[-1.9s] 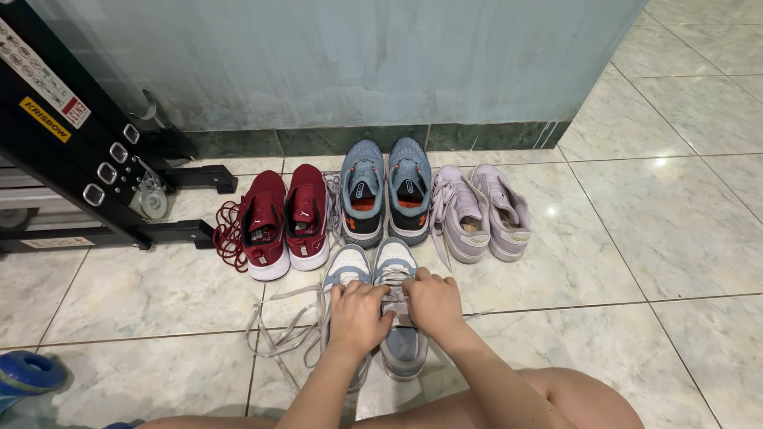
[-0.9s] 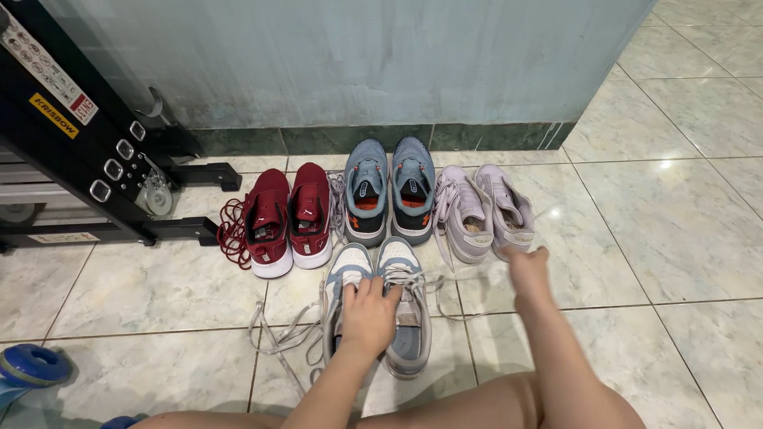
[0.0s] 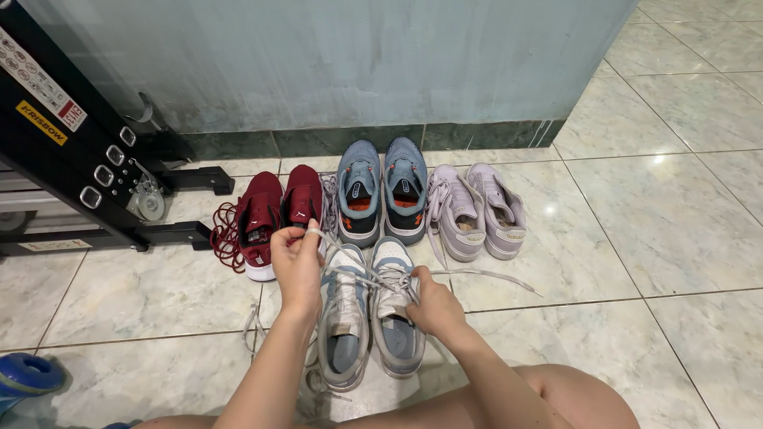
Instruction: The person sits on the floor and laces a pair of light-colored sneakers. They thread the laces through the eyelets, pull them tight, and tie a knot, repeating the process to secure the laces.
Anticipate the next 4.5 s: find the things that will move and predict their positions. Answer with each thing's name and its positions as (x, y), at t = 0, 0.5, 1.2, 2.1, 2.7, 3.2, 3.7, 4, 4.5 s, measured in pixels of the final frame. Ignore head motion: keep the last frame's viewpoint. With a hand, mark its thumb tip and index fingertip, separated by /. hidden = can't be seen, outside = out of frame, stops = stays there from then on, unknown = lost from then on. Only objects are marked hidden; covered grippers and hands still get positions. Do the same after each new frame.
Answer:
light grey shoelace: (381, 281) (379, 283) (390, 285) (380, 279) (397, 279) (382, 288) (390, 276) (382, 289) (397, 277)
left hand: (310, 225)/(305, 235) (316, 257)/(265, 243) (391, 332)/(380, 327) (379, 308)/(374, 312) stops
right hand: (412, 308)/(418, 274) (398, 287)/(409, 265) (394, 300)/(407, 300) (390, 279)/(383, 267) (409, 260)/(407, 258) (388, 281)/(384, 277) (405, 262)/(407, 246) (383, 284)/(381, 281) (419, 252)/(414, 254)

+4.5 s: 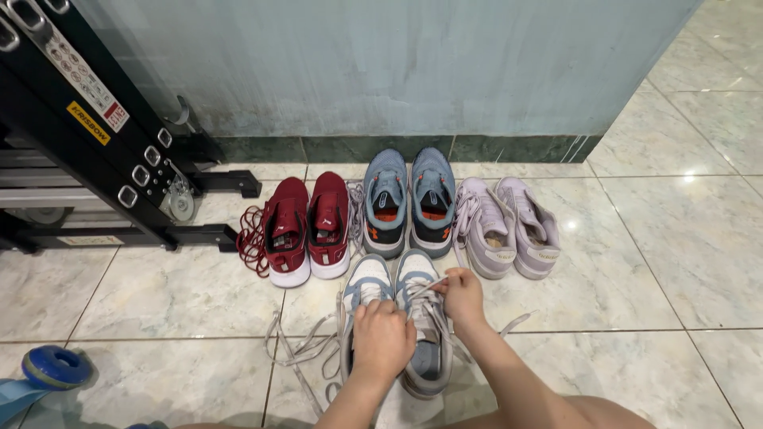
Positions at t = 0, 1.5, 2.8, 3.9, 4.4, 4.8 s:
light grey shoelace: (424, 292) (411, 298) (422, 292) (436, 308) (435, 306) (439, 316)
left hand: (411, 323)/(403, 326) (410, 321)/(403, 324) (410, 322)/(403, 325) (411, 328)/(412, 298) (417, 333)/(423, 314) (421, 306)/(428, 295)
right hand: (449, 267)/(444, 268) (413, 296)/(415, 291) (436, 267)/(430, 271) (460, 283)/(473, 258) (448, 293)/(447, 290) (449, 323)/(453, 324)

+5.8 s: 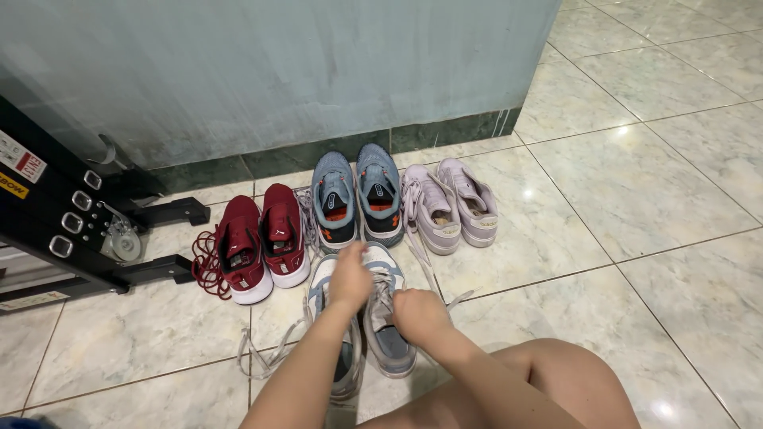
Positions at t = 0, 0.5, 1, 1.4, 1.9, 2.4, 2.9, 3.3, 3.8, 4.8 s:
light grey shoelace: (381, 288) (384, 297) (382, 283) (386, 299) (376, 281) (385, 298) (380, 285) (368, 283) (373, 304) (382, 295)
left hand: (359, 268)/(365, 248) (393, 275)/(391, 268) (368, 266)/(388, 245) (383, 270)/(383, 272) (342, 260)/(364, 232) (389, 278)/(390, 283) (377, 257)/(373, 253) (303, 326)/(302, 321) (272, 354)/(276, 351) (367, 278)/(369, 276)
right hand: (395, 318)/(404, 311) (399, 310)/(403, 308) (400, 315)/(404, 308) (399, 314)/(405, 309) (399, 311)/(403, 310) (400, 314)/(403, 313) (402, 311)/(407, 292) (396, 306)/(398, 271) (369, 294)/(368, 292) (393, 308)/(399, 303)

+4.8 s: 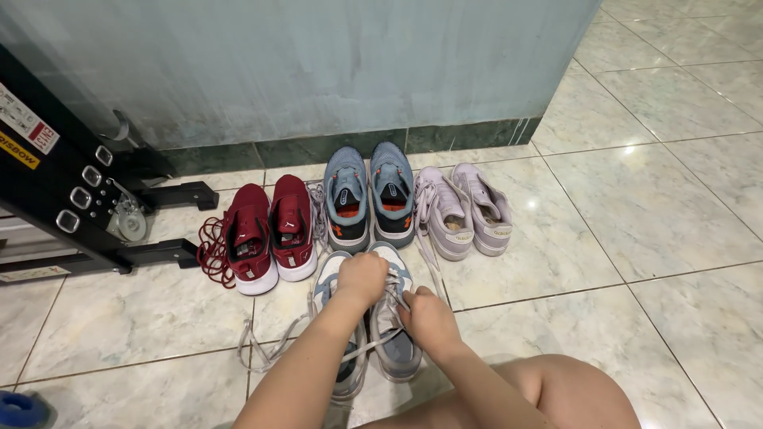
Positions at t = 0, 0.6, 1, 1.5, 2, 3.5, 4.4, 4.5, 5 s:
light grey shoelace: (389, 293) (388, 290) (390, 289) (385, 284) (388, 276) (382, 278) (395, 283) (393, 279) (390, 278)
left hand: (375, 275)/(377, 273) (384, 271)/(381, 267) (395, 259)/(398, 249) (372, 276)/(370, 271) (369, 227)/(384, 219) (344, 256)/(349, 260) (383, 308)/(380, 284) (383, 306)/(378, 290) (377, 311)/(384, 280)
right hand: (400, 308)/(406, 303) (402, 307)/(407, 301) (399, 305)/(406, 301) (401, 304)/(406, 298) (402, 302)/(406, 300) (401, 303)/(405, 301) (408, 277)/(406, 269) (400, 278)/(401, 270) (396, 267)/(398, 275)

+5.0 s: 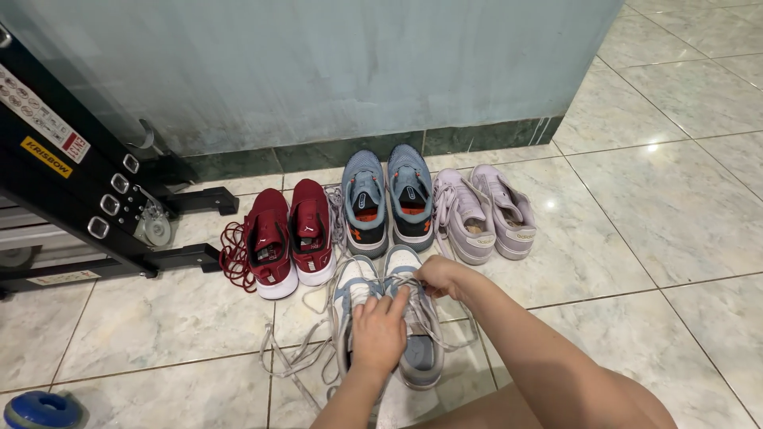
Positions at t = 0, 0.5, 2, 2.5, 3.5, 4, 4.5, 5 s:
light grey shoelace: (409, 285) (412, 285) (421, 281) (417, 284) (413, 285) (411, 282) (423, 281) (434, 283)
right hand: (415, 275)/(417, 282) (420, 260)/(418, 260) (448, 231)/(445, 239) (437, 293)/(433, 276) (432, 289)/(419, 276) (428, 276)/(422, 276) (443, 268)/(442, 271) (488, 257)/(480, 258)

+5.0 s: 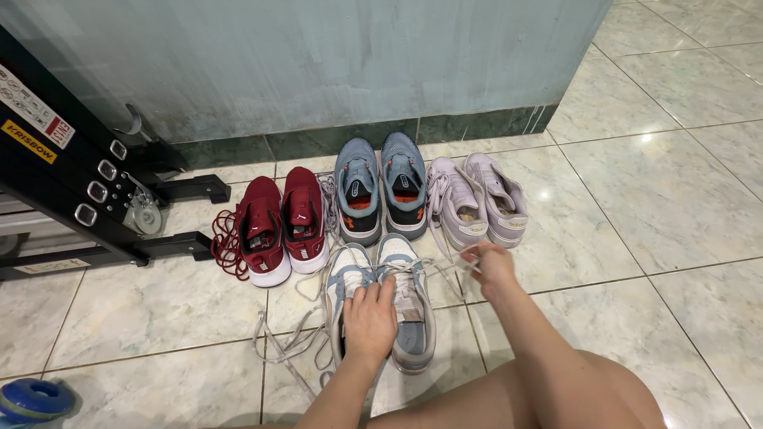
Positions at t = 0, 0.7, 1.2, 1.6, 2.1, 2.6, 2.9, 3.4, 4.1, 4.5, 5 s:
light grey shoelace: (427, 271) (414, 273) (402, 274) (403, 275) (403, 273) (408, 276) (392, 278) (395, 281) (399, 294) (398, 274) (398, 291)
left hand: (388, 305)/(390, 279) (389, 306)/(389, 276) (387, 303)/(381, 270) (386, 303)/(379, 269) (388, 303)/(381, 270) (391, 307)/(396, 297) (390, 307)/(395, 296) (390, 305)/(390, 291) (384, 304)/(382, 295) (385, 304)/(382, 280) (385, 306)/(381, 286)
right hand: (480, 245)/(473, 246) (444, 258)/(438, 264) (408, 273)/(412, 267) (409, 264)/(414, 272) (405, 263)/(402, 264) (422, 262)/(422, 254) (398, 272)/(396, 270) (394, 270)/(397, 266) (398, 279)/(392, 273) (398, 229)/(393, 221) (387, 267)/(377, 269)

